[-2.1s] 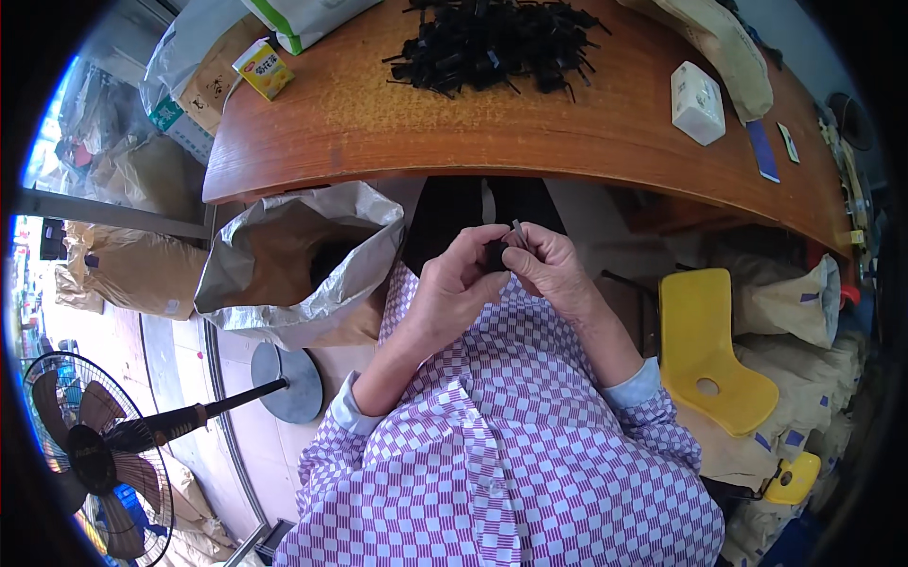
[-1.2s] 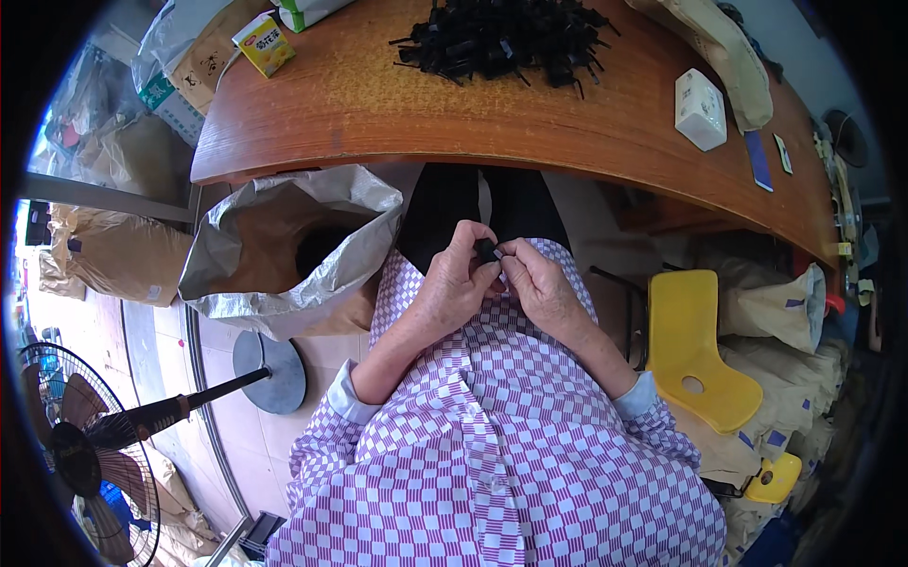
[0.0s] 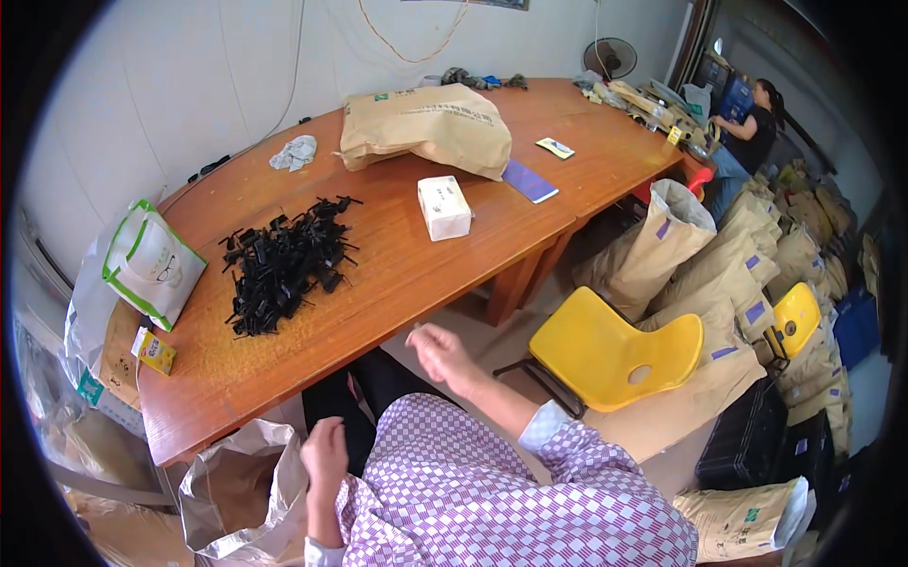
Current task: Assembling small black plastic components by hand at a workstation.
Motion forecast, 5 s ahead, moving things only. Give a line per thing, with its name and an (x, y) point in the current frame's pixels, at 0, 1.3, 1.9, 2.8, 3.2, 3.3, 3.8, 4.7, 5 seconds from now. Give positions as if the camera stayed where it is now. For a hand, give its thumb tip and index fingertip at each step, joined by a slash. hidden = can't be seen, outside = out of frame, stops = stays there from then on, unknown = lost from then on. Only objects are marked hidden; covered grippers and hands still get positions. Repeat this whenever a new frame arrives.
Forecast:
small metal blade tool: (417, 327) (399, 386) (345, 276) (362, 408) (361, 419) (364, 416) (346, 432) (354, 435) (353, 426)
small black plastic component: (332, 281) (332, 281) (332, 281) (362, 398) (368, 416) (370, 415) (343, 438) (351, 440) (334, 436)
left hand: (334, 430)/(333, 424) (354, 439)/(357, 447) (360, 438)/(362, 440) (372, 413)/(338, 383) (373, 429)/(353, 409) (375, 431)/(356, 412) (356, 442)/(339, 429) (356, 445)/(339, 432) (342, 439)/(331, 427)
right hand: (417, 333)/(414, 347) (398, 392)/(406, 400) (363, 281)/(352, 276) (359, 410)/(357, 410) (364, 425)/(361, 419) (364, 425)/(363, 418) (352, 433)/(353, 439) (358, 437)/(357, 438) (357, 425)/(350, 424)

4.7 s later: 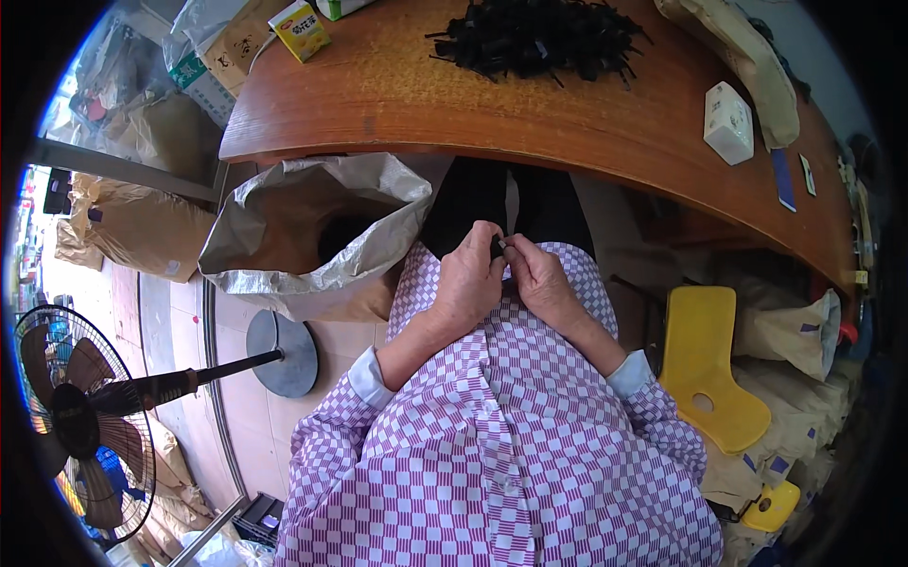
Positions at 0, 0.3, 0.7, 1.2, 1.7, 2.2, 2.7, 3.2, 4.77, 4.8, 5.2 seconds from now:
small metal blade tool: (504, 245) (517, 236) (540, 230) (534, 241) (512, 230) (502, 218) (572, 107) (555, 78) hidden hidden (572, 62)
small black plastic component: (497, 247) (485, 232) (506, 248) (513, 260) (504, 226) (503, 195) (351, 148) hidden hidden hidden hidden
left hand: (497, 256)/(494, 230) (495, 242)/(492, 220) (498, 243)/(515, 212) (517, 275)/(530, 239) (499, 242)/(507, 209) (491, 229)/(502, 197) (337, 201)/(340, 178) (358, 200)/(364, 189) (508, 58)/(502, 24) (508, 56)/(503, 24) (497, 47)/(492, 28)
right hand: (508, 251)/(502, 248) (525, 241)/(513, 231) (533, 245)/(522, 235) (522, 259)/(515, 247) (521, 232)/(501, 230) (503, 222)/(487, 210) (558, 113)/(566, 94) (549, 80)/(559, 77) (569, 58)/(561, 57) (566, 59)/(558, 58) (564, 68)/(556, 64)

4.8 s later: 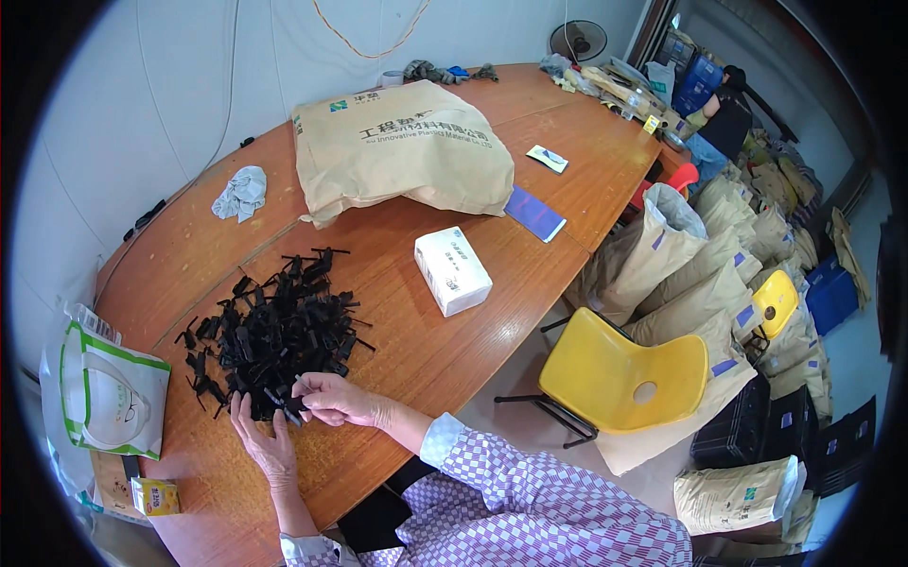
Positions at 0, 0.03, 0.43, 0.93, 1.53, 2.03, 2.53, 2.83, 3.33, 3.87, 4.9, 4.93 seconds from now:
small metal blade tool: hidden hidden (309, 395) (341, 403) (378, 410) (379, 412) (382, 406) (393, 440) (417, 505) (412, 512) (385, 520) (386, 521)
small black plastic component: (294, 404) (293, 404) (302, 414) (397, 382) (360, 423) (360, 420) (358, 412) (362, 427) (410, 528) (404, 530) (382, 524) (382, 525)
left hand: (274, 415)/(244, 396) (272, 415)/(244, 396) (260, 418)/(242, 405) (273, 416)/(261, 405) (253, 421)/(248, 417) (269, 428)/(262, 423) (265, 445)/(261, 441) (287, 477)/(287, 471) (385, 537)/(397, 519) (413, 539)/(399, 525) (383, 528)/(371, 514) (381, 529)/(369, 514)
right hand: (305, 397)/(299, 397) (303, 398)/(299, 398) (310, 412)/(303, 408) (409, 383)/(401, 375) (369, 424)/(364, 414) (369, 421)/(364, 411) (370, 416)/(362, 402) (375, 428)/(367, 419) (421, 517)/(410, 517) (415, 528)/(394, 515) (389, 522)/(375, 512) (389, 522)/(375, 512)

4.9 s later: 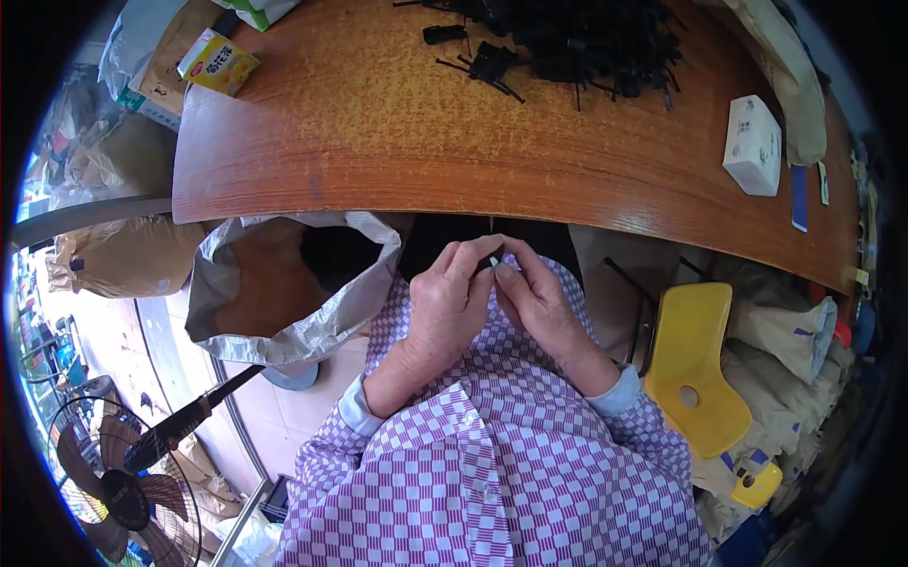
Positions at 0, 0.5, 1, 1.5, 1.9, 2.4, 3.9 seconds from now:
small metal blade tool: (495, 262) (525, 241) (515, 255) (454, 255) (420, 249) (514, 139) (554, 237)
small black plastic component: (488, 262) (485, 263) (491, 273) (440, 253) (409, 251) hidden hidden
small black plastic component: (498, 61) (498, 61) (498, 61) (498, 61) (498, 61) (498, 61) (525, 221)
left hand: (483, 266)/(494, 239) (474, 262)/(485, 226) (496, 292)/(497, 242) (450, 271)/(445, 241) (420, 266)/(399, 245) (502, 435)/(519, 450) (541, 237)/(537, 203)
right hand: (500, 267)/(490, 242) (517, 264)/(508, 247) (493, 275)/(498, 270) (459, 262)/(451, 262) (428, 253)/(417, 256) (506, 154)/(501, 129) (566, 237)/(559, 230)

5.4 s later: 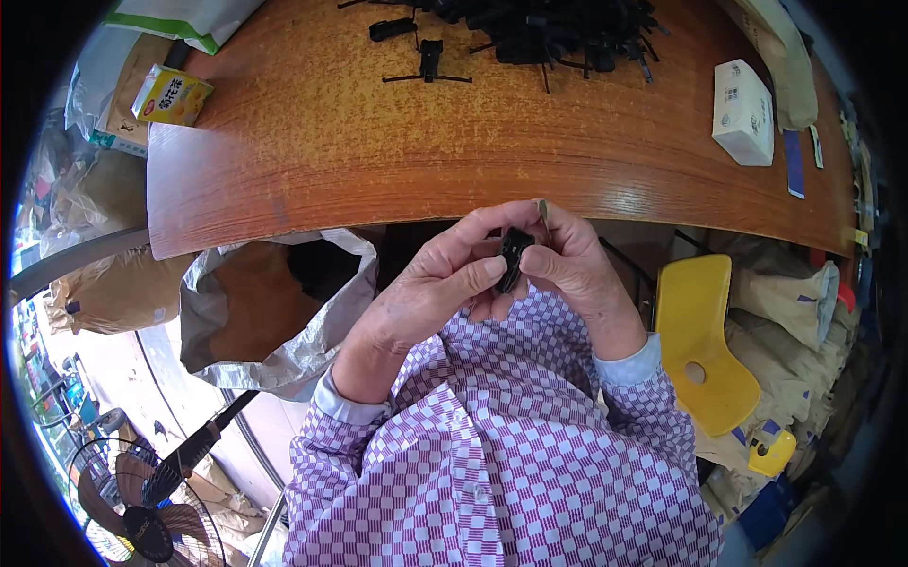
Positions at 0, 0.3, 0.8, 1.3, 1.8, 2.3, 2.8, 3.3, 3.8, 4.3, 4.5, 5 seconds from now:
small metal blade tool: (543, 217) (538, 215) (513, 231) (534, 256) (791, 348) (816, 377) (833, 400) (835, 418) (854, 342) (653, 117) (653, 111) (658, 111)
small black plastic component: (512, 258) (513, 241) (507, 226) (527, 250) hidden hidden hidden hidden hidden hidden hidden hidden
left hand: (505, 265)/(529, 213) (509, 264)/(521, 208) (495, 245)/(507, 197) (515, 266)/(539, 233) (263, 257)/(255, 234) (304, 271)/(298, 255) (372, 253)/(376, 251) (477, 261)/(479, 260) (477, 269)/(478, 264) (470, 282)/(470, 274) stops
right hand: (522, 256)/(506, 221) (509, 243)/(505, 220) (517, 233)/(500, 200) (546, 259)/(532, 228) (798, 350)/(792, 345) (825, 382)/(818, 378) (838, 390)/(837, 392) (839, 409)/(835, 416) (848, 333)/(841, 325) (659, 122)/(666, 127) stops

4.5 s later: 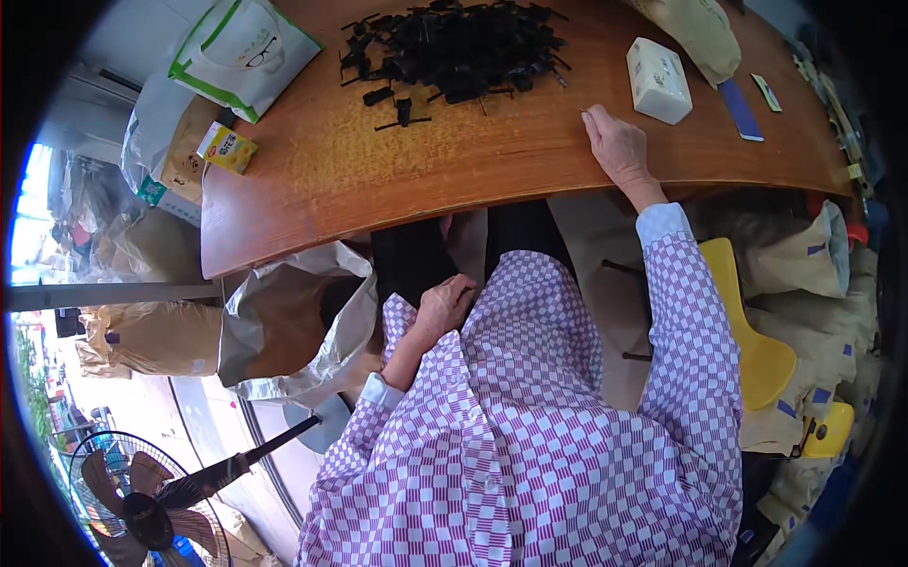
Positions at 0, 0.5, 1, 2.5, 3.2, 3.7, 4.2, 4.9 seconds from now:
small metal blade tool: (583, 112) (587, 110) (590, 109) hidden hidden hidden (433, 123) (455, 286)
small black plastic component: (403, 111) (403, 111) (403, 111) (403, 111) (403, 111) (403, 111) (403, 111) (425, 275)
left hand: (471, 294)/(470, 285) (471, 295)/(470, 286) (482, 295)/(483, 286) (479, 293)/(481, 284) (468, 264)/(473, 267) (498, 272)/(503, 271) (491, 296)/(496, 282) (417, 292)/(414, 249)
right hand: (585, 116)/(594, 120) (586, 115)/(596, 121) (592, 112)/(602, 118) (574, 117)/(588, 126) (875, 324)/(868, 329) (756, 29)/(739, 17) (439, 133)/(440, 121) (453, 290)/(451, 291)

